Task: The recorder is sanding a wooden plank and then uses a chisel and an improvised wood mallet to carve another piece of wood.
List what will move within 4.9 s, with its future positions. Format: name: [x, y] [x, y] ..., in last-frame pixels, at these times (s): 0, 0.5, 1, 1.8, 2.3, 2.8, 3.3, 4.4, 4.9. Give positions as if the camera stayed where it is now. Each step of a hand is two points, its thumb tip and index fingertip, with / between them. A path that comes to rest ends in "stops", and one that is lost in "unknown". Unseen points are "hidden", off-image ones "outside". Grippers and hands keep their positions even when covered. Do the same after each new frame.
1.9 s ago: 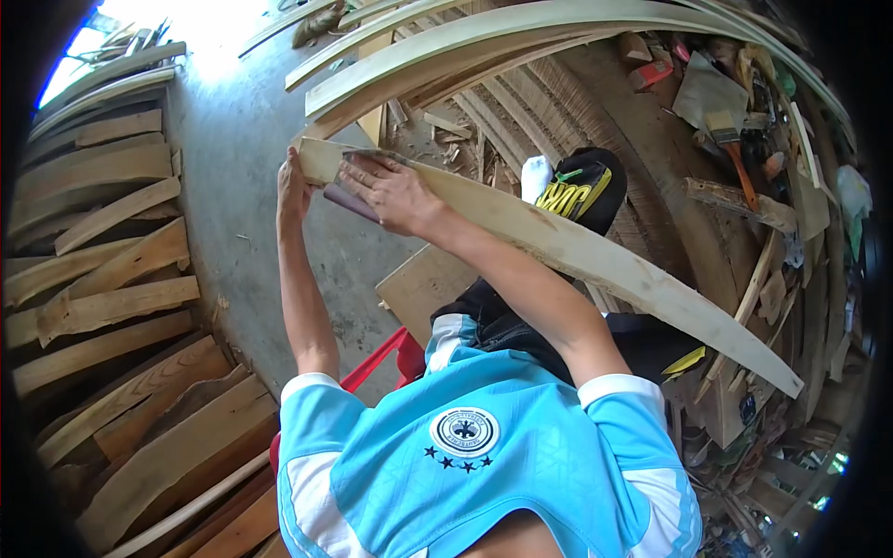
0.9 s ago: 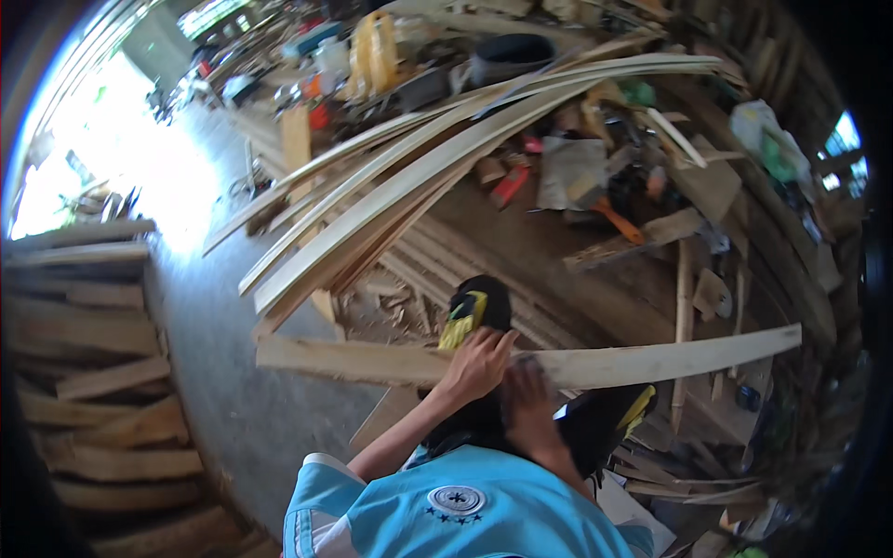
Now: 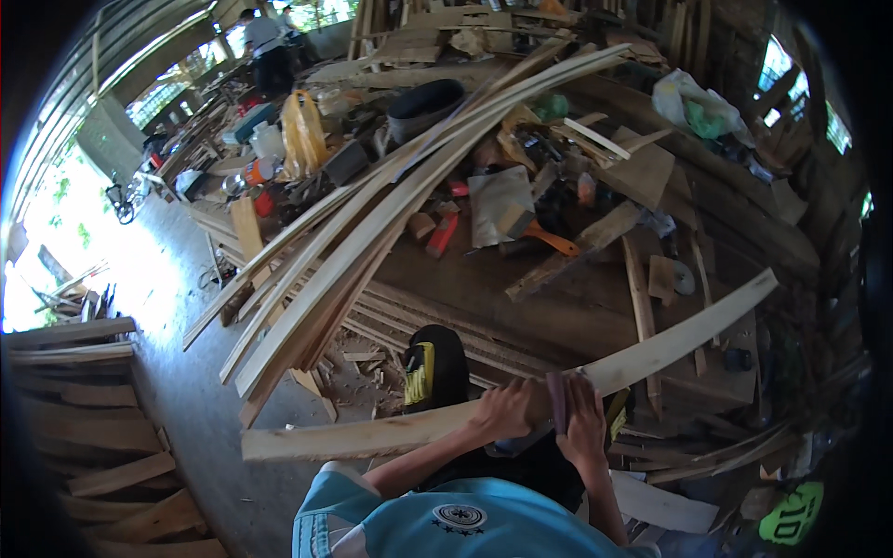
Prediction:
long pale wooden plank: [481, 418] [514, 416] [535, 410] [517, 421] [457, 442] [490, 431] [500, 425] [500, 422] [506, 426]
folded maroon sandpaper: [560, 400] [660, 324] [588, 377] [631, 367] [517, 424] [550, 411] [634, 370] [716, 309] [724, 290]
left hand: [526, 423]/[528, 381] [472, 447]/[472, 413] [528, 432]/[532, 388] [502, 447]/[501, 405] [397, 483]/[403, 437] [480, 460]/[470, 403] [475, 457]/[478, 414] stops
right hand: [564, 413]/[569, 380] [656, 338]/[673, 312] [593, 398]/[615, 360] [621, 375]/[632, 355] [479, 457]/[481, 415] [521, 435]/[521, 403] [641, 373]/[647, 356] [690, 305]/[697, 285] [709, 289]/[716, 272]

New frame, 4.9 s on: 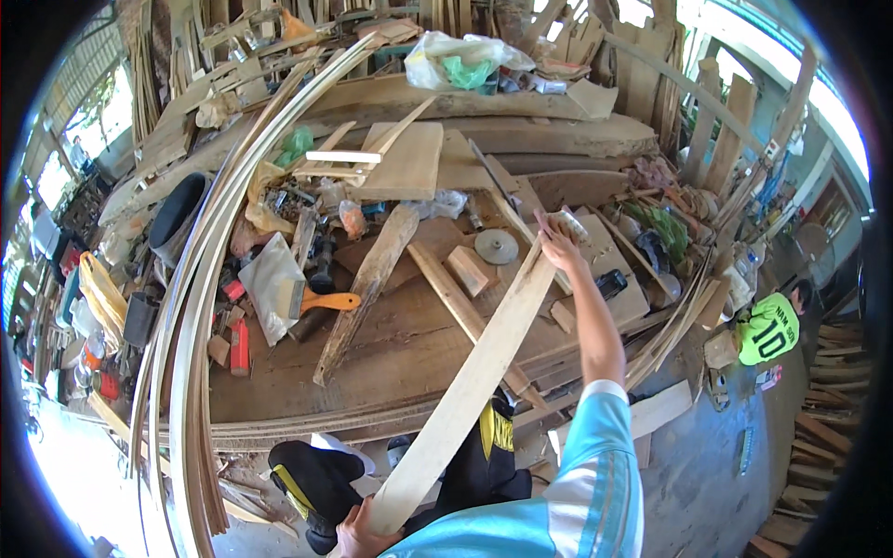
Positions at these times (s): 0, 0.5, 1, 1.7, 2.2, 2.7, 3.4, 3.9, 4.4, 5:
long pale wooden plank: [407, 485] [401, 491] [403, 492] [408, 489] [405, 494] [393, 508] [399, 499] [414, 479] [402, 493] [398, 496]
folded maroon sandpaper: [555, 226] [462, 407] [532, 259] [550, 258] [429, 465] [425, 445] [427, 453] [470, 391] [454, 380] [416, 438]
left hand: [399, 530]/[371, 498] [402, 531]/[372, 494] [404, 526]/[373, 492] [405, 527]/[377, 491] [408, 528]/[376, 492] [411, 526]/[373, 487] [463, 485]/[457, 456] [491, 415]/[479, 390] [479, 403]/[473, 395] [467, 437]/[424, 403]
right hand: [538, 235]/[537, 213] [455, 440]/[436, 414] [530, 277]/[528, 259] [541, 281]/[532, 265] [461, 482]/[430, 476] [458, 468]/[432, 460] [458, 351]/[461, 344] stops

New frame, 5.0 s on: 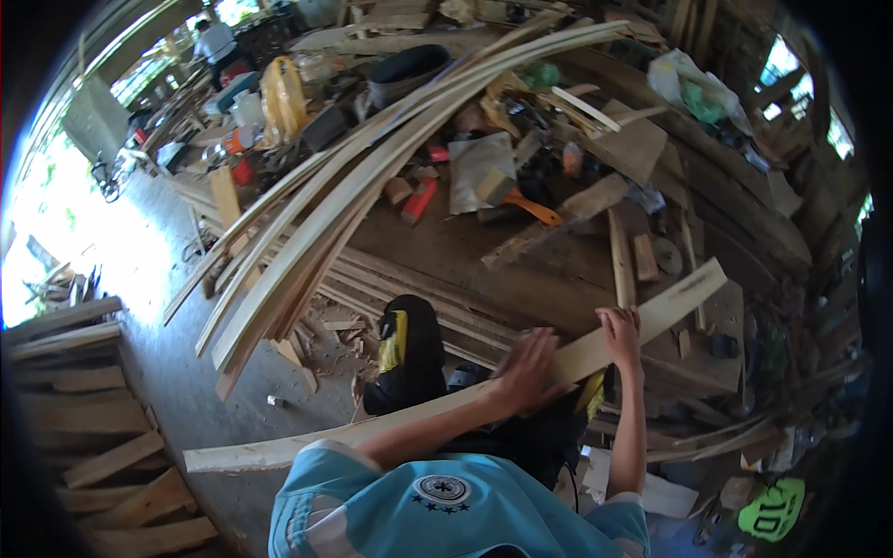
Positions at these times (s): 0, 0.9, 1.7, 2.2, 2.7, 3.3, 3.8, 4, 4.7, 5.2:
long pale wooden plank: [463, 405] [465, 408] [490, 399] [476, 401] [427, 427] [436, 422] [476, 404] [483, 398] [465, 404] [475, 397]
folded maroon sandpaper: [525, 363] [488, 378] [560, 349] [539, 355] [447, 413] [504, 378] [415, 271] [416, 232] [461, 247] [461, 247]
left hand: [564, 387]/[552, 337] [524, 397]/[531, 378] [604, 375]/[597, 346] [587, 375]/[585, 333] [444, 415]/[433, 378] [541, 379]/[533, 353] [420, 236]/[422, 246] [418, 208]/[412, 213] [360, 442]/[344, 394] [384, 425]/[368, 434]
right hand: [604, 315]/[599, 314] [610, 314]/[604, 307] [638, 308]/[633, 292] [637, 306]/[632, 297] [623, 298]/[627, 278] [617, 298]/[623, 280] [606, 306]/[616, 294] [606, 309]/[613, 299] [588, 281]/[595, 267] [540, 214]/[551, 214]

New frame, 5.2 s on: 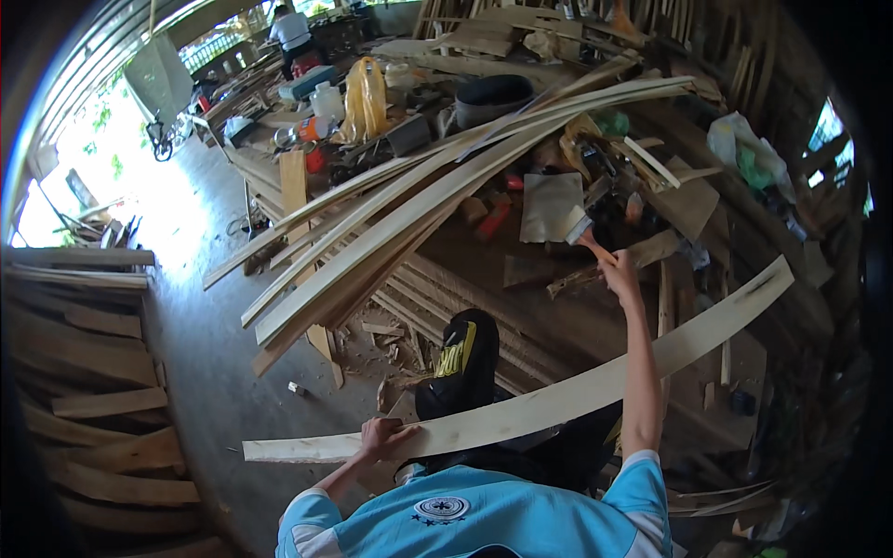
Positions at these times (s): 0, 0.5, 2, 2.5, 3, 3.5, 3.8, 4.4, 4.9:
long pale wooden plank: [509, 418] [479, 422] [528, 413] [465, 427] [468, 429] [465, 429] [497, 422] [512, 407] [521, 403]
orange-handled paintbrush: [590, 240] [530, 423] [765, 334] [738, 341] [679, 398] [710, 381] [595, 439] [591, 419] [512, 423]
left hand: [417, 430]/[396, 437] [433, 409]/[411, 420] [402, 403]/[387, 417] [423, 409]/[407, 421] [422, 410]/[406, 425] [421, 410]/[405, 426] [410, 403]/[393, 419] [432, 383]/[421, 387] [486, 439]/[489, 405]
right hand: [599, 256]/[609, 257] [573, 418]/[574, 415] [766, 338]/[769, 342] [742, 349]/[744, 349] [713, 384]/[710, 389] [705, 376]/[711, 376] [609, 441]/[614, 444] [571, 429]/[583, 428] [493, 434]/[505, 424]

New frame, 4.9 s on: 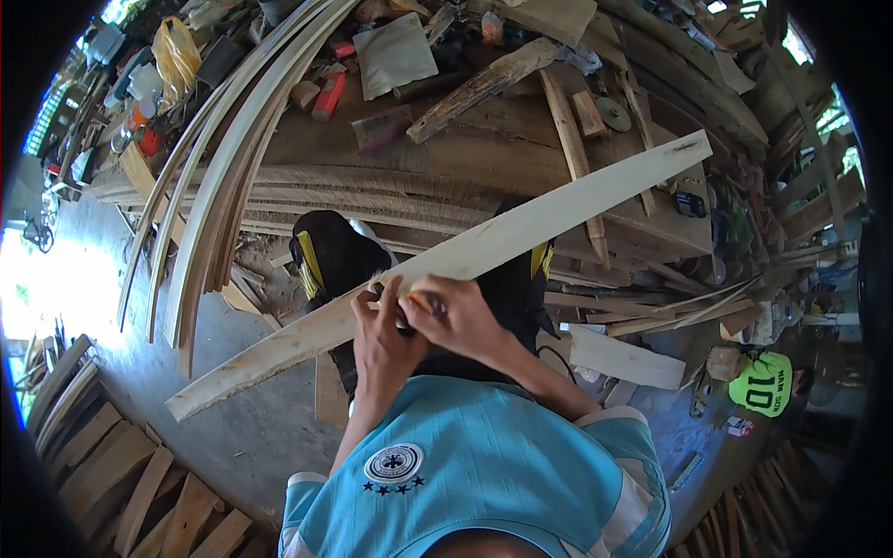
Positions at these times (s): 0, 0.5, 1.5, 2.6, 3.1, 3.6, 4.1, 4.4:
long pale wooden plank: [433, 269] [433, 273] [363, 311] [405, 303] [411, 289] stops
orange-handled paintbrush: [414, 300] [267, 335] [187, 438] [250, 367] [206, 396] [212, 401] [213, 394] [213, 393]
left hand: [409, 325]/[393, 287] [280, 335]/[280, 329] [188, 435]/[183, 433] [257, 356]/[252, 346] [211, 393]/[206, 387] [218, 398]/[211, 387] [221, 391]/[214, 379] [219, 391]/[212, 377]
right hand: [401, 321]/[412, 303] [538, 185]/[546, 182] [581, 170]/[582, 170] [572, 187]/[575, 186] [521, 235]/[526, 214] [504, 401]/[495, 386] [481, 406]/[478, 359] [486, 401]/[478, 362]

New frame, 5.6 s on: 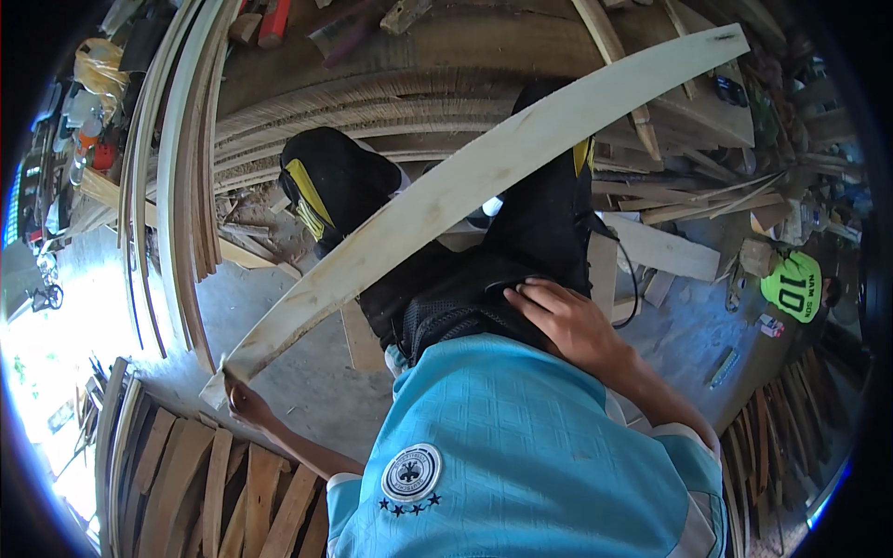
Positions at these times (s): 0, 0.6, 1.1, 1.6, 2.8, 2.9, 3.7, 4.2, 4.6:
long pale wooden plank: [440, 198] [424, 222] [428, 223] [439, 210] [496, 166] [492, 169] [351, 173] outside outside
orange-handled paintbrush: [230, 388] [274, 342] [265, 342] [496, 152] [744, 66] [749, 65] [529, 277] [508, 192] [507, 194]
left hand: [236, 378]/[229, 379] [285, 340]/[261, 331] [275, 323]/[270, 310] [487, 170]/[472, 153] [447, 241]/[409, 201] [448, 242]/[410, 202] [333, 230]/[296, 150] outside outside
right hand: [536, 324]/[508, 293] [588, 68]/[588, 49] [586, 70]/[583, 58] [581, 83]/[570, 71] [756, 73]/[756, 73] [763, 69]/[764, 72] [587, 256]/[572, 246] [544, 181]/[536, 185] [544, 191]/[539, 190]

